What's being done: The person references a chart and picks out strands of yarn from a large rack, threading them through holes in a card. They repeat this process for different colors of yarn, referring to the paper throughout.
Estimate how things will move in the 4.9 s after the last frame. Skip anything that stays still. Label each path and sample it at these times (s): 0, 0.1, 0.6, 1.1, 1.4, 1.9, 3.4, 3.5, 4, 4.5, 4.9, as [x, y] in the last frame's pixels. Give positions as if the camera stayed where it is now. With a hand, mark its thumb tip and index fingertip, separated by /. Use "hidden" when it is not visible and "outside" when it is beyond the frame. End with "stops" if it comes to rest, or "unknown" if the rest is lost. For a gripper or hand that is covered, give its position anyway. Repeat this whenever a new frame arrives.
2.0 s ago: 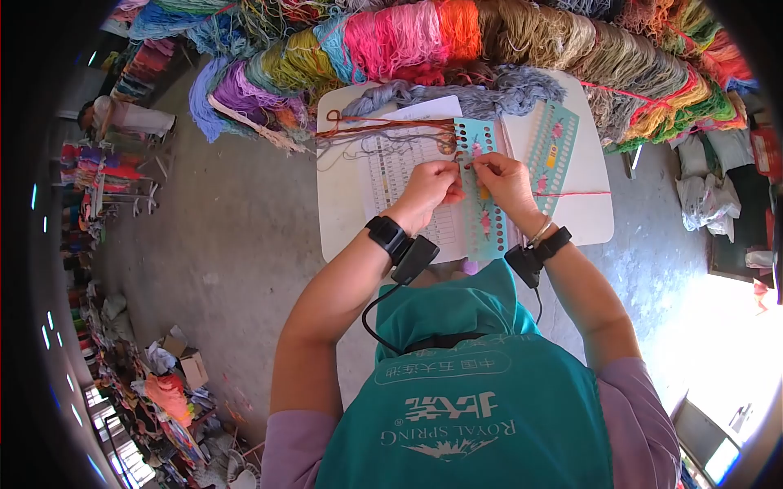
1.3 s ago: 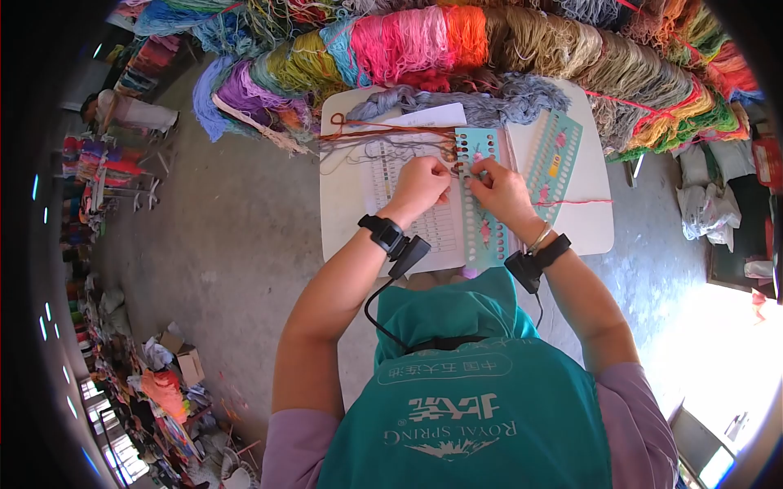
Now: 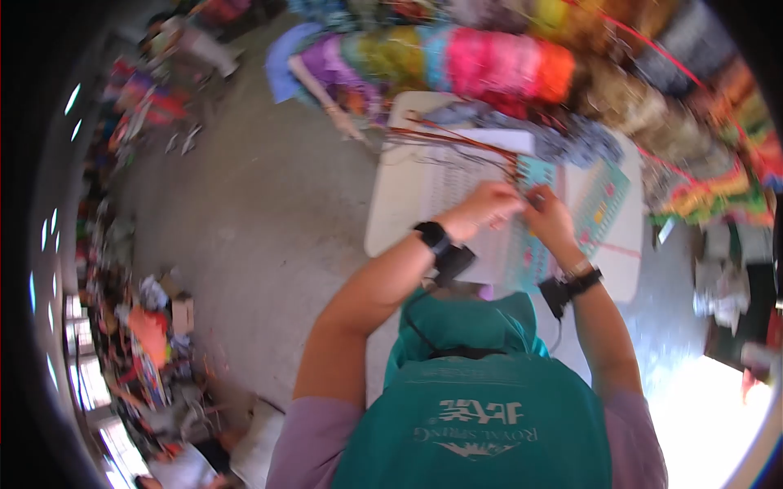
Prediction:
teal thread card with yarn attached: [532, 222] [535, 241] [567, 260] [572, 259] [573, 267] [537, 229] [605, 158] [564, 187] [540, 208] [552, 213] [547, 212]
pinkish-red yarn strand: [602, 246] [605, 264] [567, 245] [526, 228] [477, 189] [470, 167] hidden hidden [522, 148] [536, 153] [531, 152]
left hand: [521, 203]/[520, 209] [530, 225]/[532, 233] [565, 241]/[564, 237] [508, 210]/[495, 218] [390, 131]/[387, 141] [436, 186]/[440, 177] [440, 191]/[465, 161] [443, 189]/[466, 163] [454, 187]/[474, 164] [475, 197]/[495, 170] [469, 198]/[488, 171]
right hand: [519, 204]/[532, 199] [528, 214]/[536, 210] [569, 229]/[569, 223] [568, 227]/[568, 224] [573, 239]/[576, 232] [547, 211]/[574, 197] [647, 120]/[638, 116] [593, 164]/[591, 163] [564, 204]/[575, 198] [576, 212]/[583, 208] [570, 215]/[580, 203]

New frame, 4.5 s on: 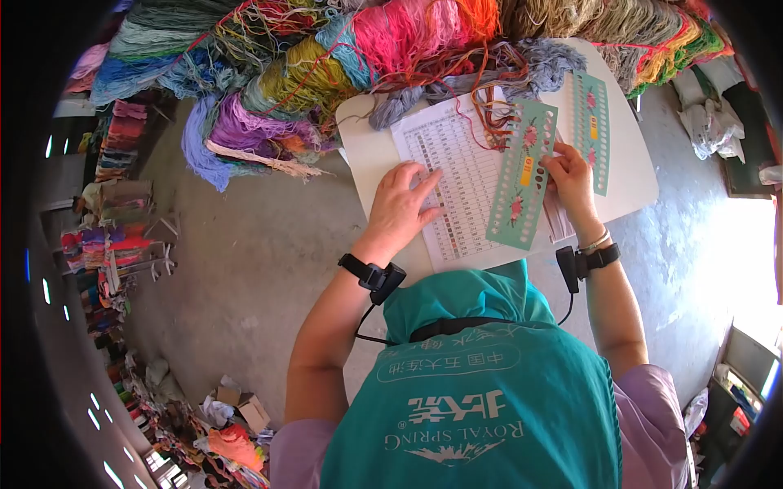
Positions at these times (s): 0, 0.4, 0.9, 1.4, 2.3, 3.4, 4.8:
teal thread card with yarn attached: [522, 174] [518, 177] [470, 194] [449, 189] [468, 212] stops
pinkish-red yarn strand: [470, 125] [465, 128] [431, 139] [410, 131] [438, 151] stops
dark green yarn strand: hidden hidden hidden hidden hidden [130, 70] [304, 313]
left hand: [439, 210]/[441, 172] [434, 214]/[435, 176] [386, 212]/[390, 179] [362, 203]/[367, 182] [118, 71]/[120, 69] [128, 64]/[130, 64] [314, 340]/[315, 341]
right hand: [545, 159]/[549, 148] [542, 167]/[544, 147] [485, 189]/[493, 166] [426, 217]/[434, 184] [409, 243]/[415, 207] [407, 243]/[413, 206] [438, 247]/[439, 207]

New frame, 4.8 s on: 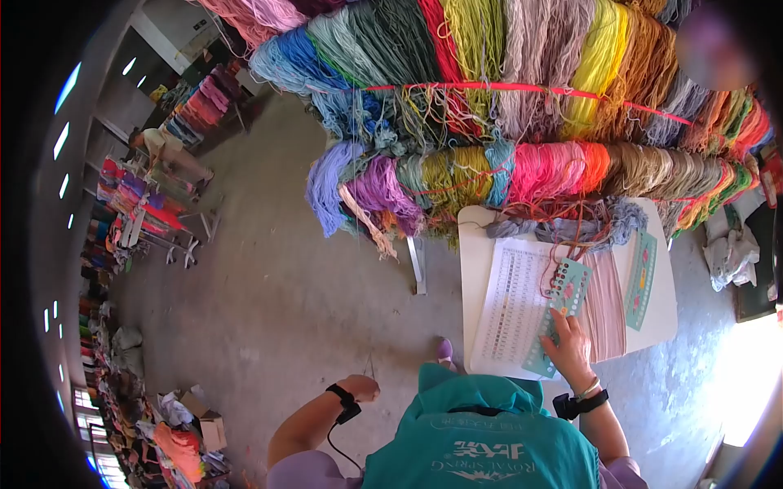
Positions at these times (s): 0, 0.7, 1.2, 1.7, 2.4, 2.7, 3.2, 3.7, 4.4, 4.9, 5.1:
dark green yarn strand: [371, 364] [501, 355] [528, 416] [381, 418] [397, 379] [409, 369] [432, 353] [476, 407] [548, 415] [590, 392] [581, 349]
left hand: [372, 391]/[370, 393] [477, 375]/[481, 373] [501, 393]/[498, 390] [319, 401]/[324, 397] [275, 368]/[279, 360] [264, 354]/[266, 343] [294, 343]/[297, 330] [474, 403]/[471, 399] [505, 400]/[504, 403] [517, 343]/[518, 345] [564, 338]/[565, 336]
right hand: [546, 340]/[556, 312] [524, 383]/[516, 374] [536, 400]/[527, 376] [444, 432]/[445, 427] [514, 392]/[510, 395] [537, 393]/[535, 394] [566, 394]/[565, 386] [473, 414]/[474, 388] [629, 410]/[620, 415] [678, 369]/[680, 355] [607, 352]/[610, 339]

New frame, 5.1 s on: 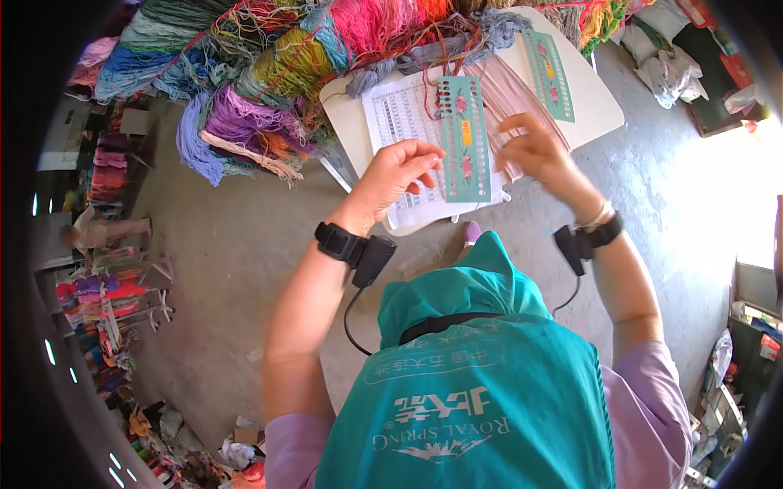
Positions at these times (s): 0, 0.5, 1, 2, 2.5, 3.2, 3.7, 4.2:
dark green yarn strand: [471, 163] [456, 130] [454, 126] [461, 117] [464, 122] [380, 125] [409, 127] [415, 130]
left hand: [435, 157]/[441, 158] [447, 130]/[451, 133] [448, 127]/[452, 126] [454, 114]/[465, 126] [463, 130]/[460, 131] [242, 120]/[243, 128] [385, 145]/[391, 138] [400, 146]/[408, 130]
right hand: [508, 151]/[503, 134] [468, 130]/[466, 129] [466, 128]/[468, 127] [459, 114]/[463, 123] [460, 117]/[463, 118] [463, 128]/[466, 121] [470, 129]/[472, 122] [465, 136]/[466, 123]

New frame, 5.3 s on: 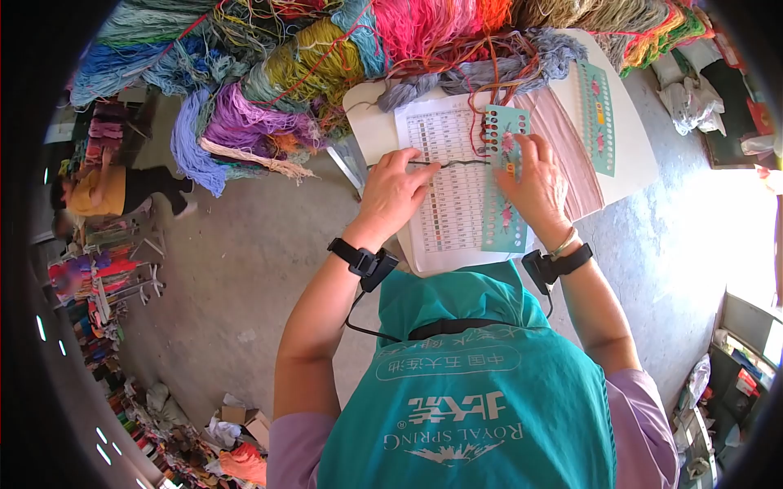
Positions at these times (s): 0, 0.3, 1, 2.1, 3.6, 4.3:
teal thread card with yarn attached: [505, 180] [499, 178] [547, 117] [549, 134] [546, 143] [545, 149]
dark green yarn strand: [438, 164] [438, 164] [443, 157] [433, 138] [430, 148] [430, 148]
left hand: [421, 186]/[438, 166] [419, 188]/[436, 169] [407, 194]/[416, 169] [424, 206]/[431, 181] [407, 182]/[409, 163] [214, 150]/[198, 129]
right hand: [507, 169]/[522, 138] [501, 167]/[522, 122] [566, 85]/[562, 82] [564, 127]/[565, 110] [565, 122]/[560, 101] [483, 191]/[470, 165]

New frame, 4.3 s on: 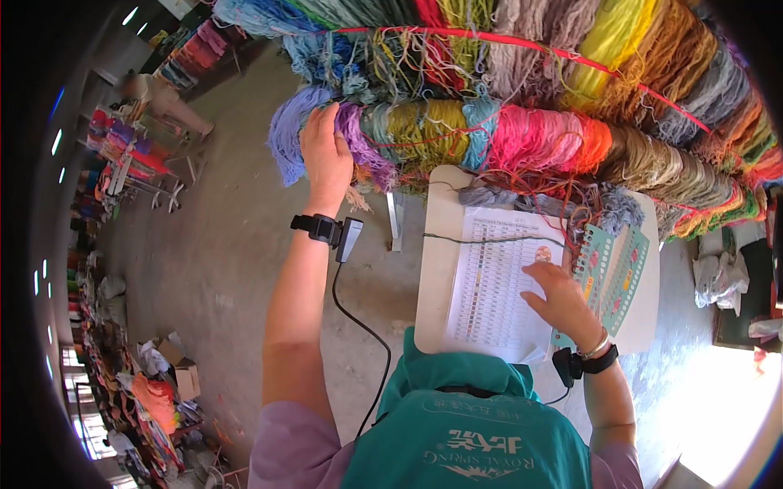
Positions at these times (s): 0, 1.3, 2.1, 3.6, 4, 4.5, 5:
gray-green yarn strand: hidden hidden hidden [365, 135] [358, 261] [500, 336] [622, 390]
left hand: [338, 133]/[336, 106] [348, 131]/[338, 117] [342, 120]/[346, 115] [354, 120]/[361, 99] [367, 127]/[364, 99] [398, 120]/[400, 88] [566, 266]/[579, 257]
right hand: [528, 296]/[529, 272] [501, 306]/[505, 282] [351, 162]/[365, 126] [369, 137]/[369, 136] [366, 273]/[366, 279] outside [657, 367]/[653, 365]

